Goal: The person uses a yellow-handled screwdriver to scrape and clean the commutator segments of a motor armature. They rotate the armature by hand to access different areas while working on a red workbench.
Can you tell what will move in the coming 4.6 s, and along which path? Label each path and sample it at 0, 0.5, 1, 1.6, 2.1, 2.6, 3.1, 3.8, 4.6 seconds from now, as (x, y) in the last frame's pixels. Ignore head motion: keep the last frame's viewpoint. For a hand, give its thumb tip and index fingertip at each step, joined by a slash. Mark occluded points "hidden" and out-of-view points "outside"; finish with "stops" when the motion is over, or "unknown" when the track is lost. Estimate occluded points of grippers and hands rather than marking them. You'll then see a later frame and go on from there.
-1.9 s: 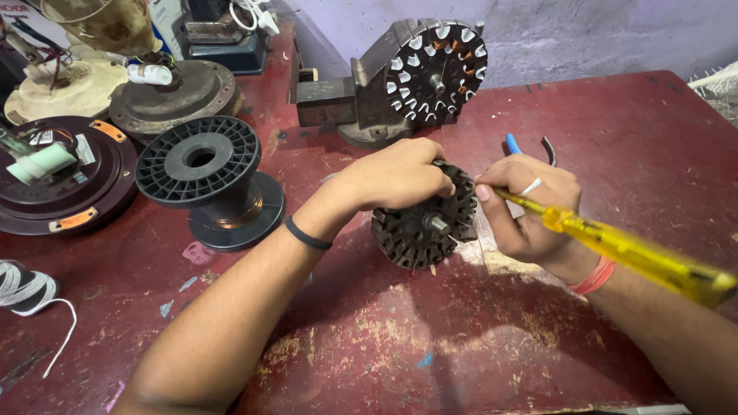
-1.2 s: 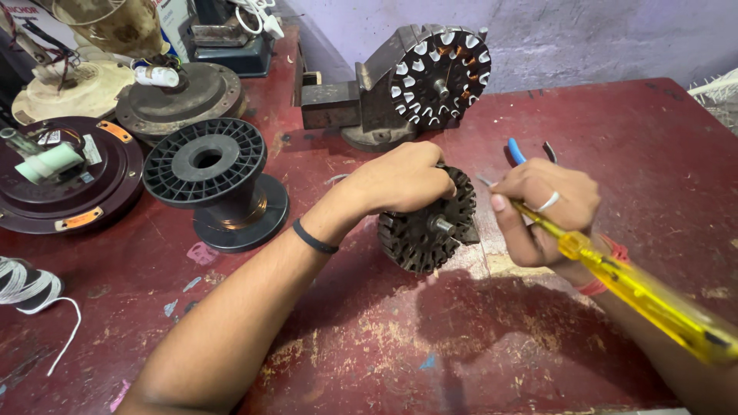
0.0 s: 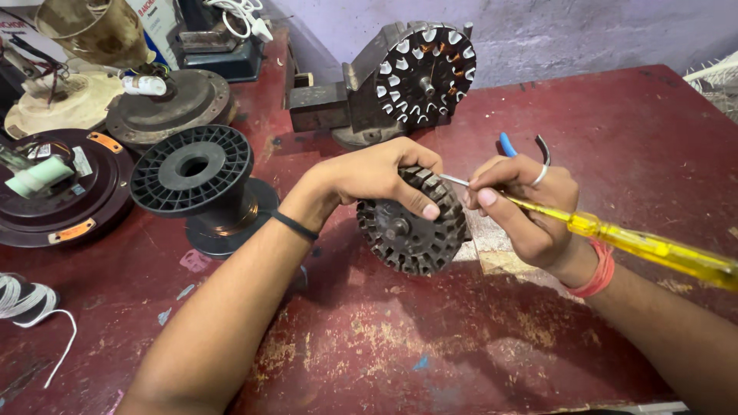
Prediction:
yellow-handled screwdriver: (582, 224) (567, 175) (544, 173) (538, 170) (534, 168) (566, 162) (556, 132) (519, 115) (500, 124)
left hand: (436, 219)/(435, 202) (423, 240)/(424, 214) (423, 241)/(416, 210) (423, 243)/(421, 215) (428, 247)/(424, 216) (433, 209)/(408, 182) (416, 222)/(424, 192) (433, 227)/(435, 203) (432, 228)/(432, 202)
right hand: (487, 190)/(480, 190) (485, 189)/(479, 181) (476, 184)/(474, 182) (470, 184)/(468, 180) (467, 186)/(462, 186) (492, 155)/(491, 148) (499, 143)/(482, 161) (484, 154)/(473, 175) (474, 162)/(466, 182)

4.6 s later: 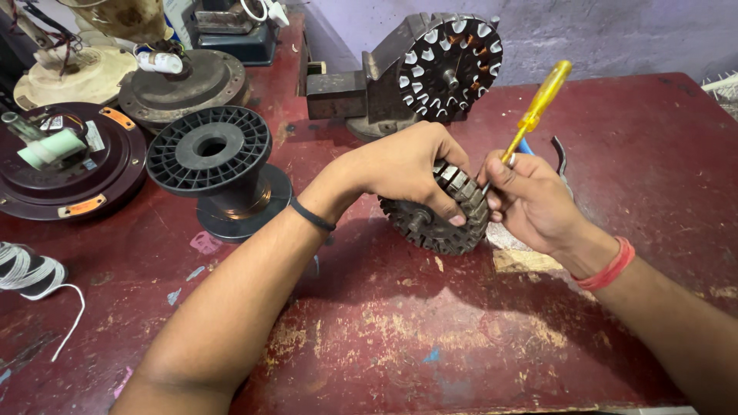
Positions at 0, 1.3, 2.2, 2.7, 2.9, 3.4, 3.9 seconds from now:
yellow-handled screwdriver: (528, 122) (530, 117) (526, 118) (518, 120) (531, 117) (528, 122) (578, 113)
right hand: (498, 160)/(488, 180) (503, 156)/(491, 174) (502, 162)/(489, 183) (494, 166)/(490, 188) (503, 156)/(493, 172) (505, 154)/(495, 170) (538, 126)/(527, 152)

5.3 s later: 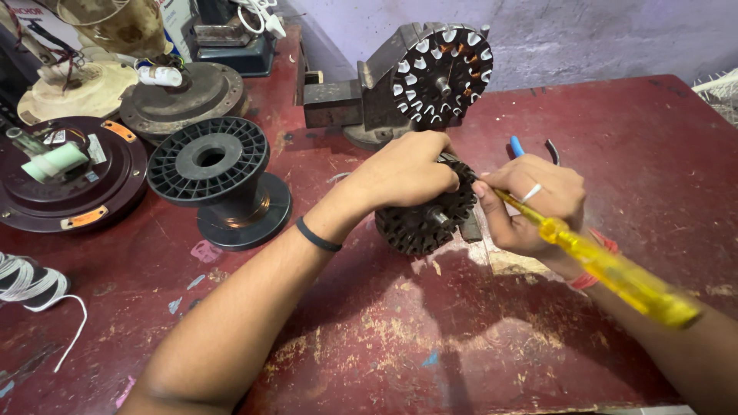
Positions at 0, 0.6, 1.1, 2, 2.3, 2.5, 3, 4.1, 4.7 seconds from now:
yellow-handled screwdriver: (553, 231) (537, 218) (583, 222) (607, 191) (617, 126) (616, 147) (604, 134) (594, 107) (534, 134)
left hand: (453, 181)/(445, 166) (450, 180)/(447, 164) (454, 191)/(454, 171) (454, 194)/(445, 169) (459, 203)/(448, 182) (458, 204)/(450, 181) (459, 208)/(449, 185) (440, 237)/(452, 211) (436, 237)/(449, 210)
right hand: (482, 178)/(491, 181) (469, 183)/(475, 175) (491, 185)/(493, 189) (525, 153)/(510, 128) (521, 161)/(506, 166) (517, 169)/(505, 173) (517, 168)/(500, 176) (535, 152)/(512, 171) (491, 180)/(476, 194)

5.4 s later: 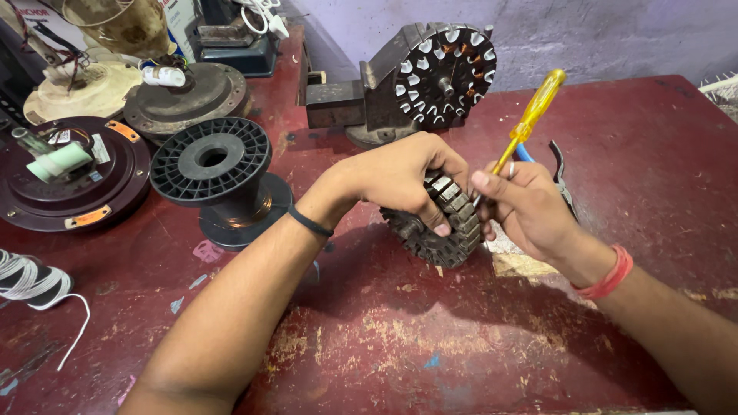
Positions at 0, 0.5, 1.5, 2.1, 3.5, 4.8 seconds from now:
yellow-handled screwdriver: (521, 131) (524, 129) (516, 135) (571, 130) (612, 208) (576, 254)
bare slotted metal motor armature: (431, 220) (432, 218) (431, 216) (431, 216) (423, 202) (428, 204)
left hand: (441, 235)/(449, 208) (443, 234)/(453, 208) (445, 228)/(448, 200) (446, 232)/(469, 200) (448, 198)/(442, 171) (445, 218)/(469, 171)
right hand: (485, 175)/(481, 192) (487, 170)/(483, 187) (481, 174)/(478, 191) (532, 131)/(526, 152) (516, 176)/(504, 177) (503, 196)/(504, 182)

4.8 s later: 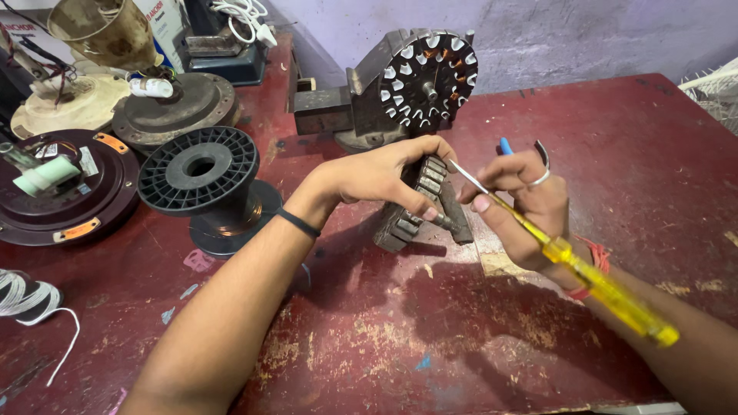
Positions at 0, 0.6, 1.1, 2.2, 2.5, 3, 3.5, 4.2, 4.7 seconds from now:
yellow-handled screwdriver: (557, 250) (532, 261) (548, 258) (510, 230) (522, 235) (530, 241) (514, 218) (529, 166) (577, 190)
bare slotted metal motor armature: (414, 205) (400, 193) (410, 182) (380, 151) (382, 154) (389, 144) (393, 141) (415, 193) (414, 203)
left hand: (431, 219)/(453, 172) (402, 196)/(451, 156) (415, 179)/(443, 154) (397, 134)/(397, 105) (402, 133)/(401, 107) (398, 108)/(397, 86) (398, 107)/(401, 85) (438, 189)/(445, 166) (441, 202)/(444, 175)
right hand: (485, 196)/(486, 182) (473, 207)/(473, 204) (490, 187)/(490, 182) (450, 197)/(463, 182) (468, 180)/(479, 179) (475, 182)/(487, 182) (486, 157)/(487, 157) (508, 128)/(497, 123) (511, 143)/(502, 118)

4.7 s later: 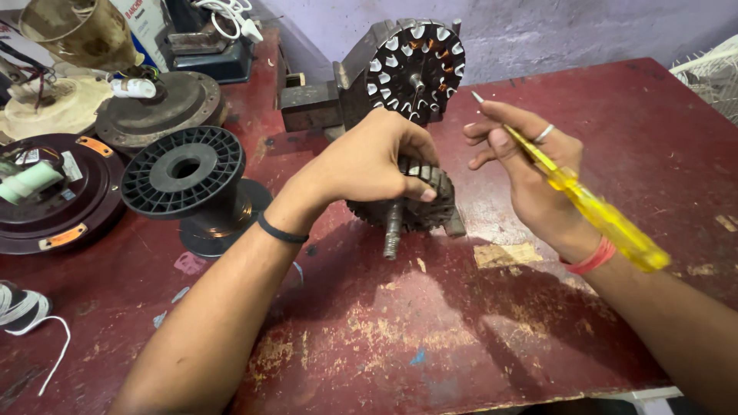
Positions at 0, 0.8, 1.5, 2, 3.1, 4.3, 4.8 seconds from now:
yellow-handled screwdriver: (562, 179) (621, 168) (583, 101) (582, 97) (581, 94) (568, 100) (566, 98)
left hand: (428, 196)/(430, 169) (430, 188)/(430, 164) (442, 198)/(444, 170) (442, 196)/(442, 174) (439, 199)/(444, 180) stops
right hand: (495, 134)/(486, 109) (528, 144)/(487, 142) (501, 134)/(484, 156) (497, 128)/(481, 156) (499, 130)/(483, 157) (488, 139)/(477, 169) (487, 136)/(476, 169)

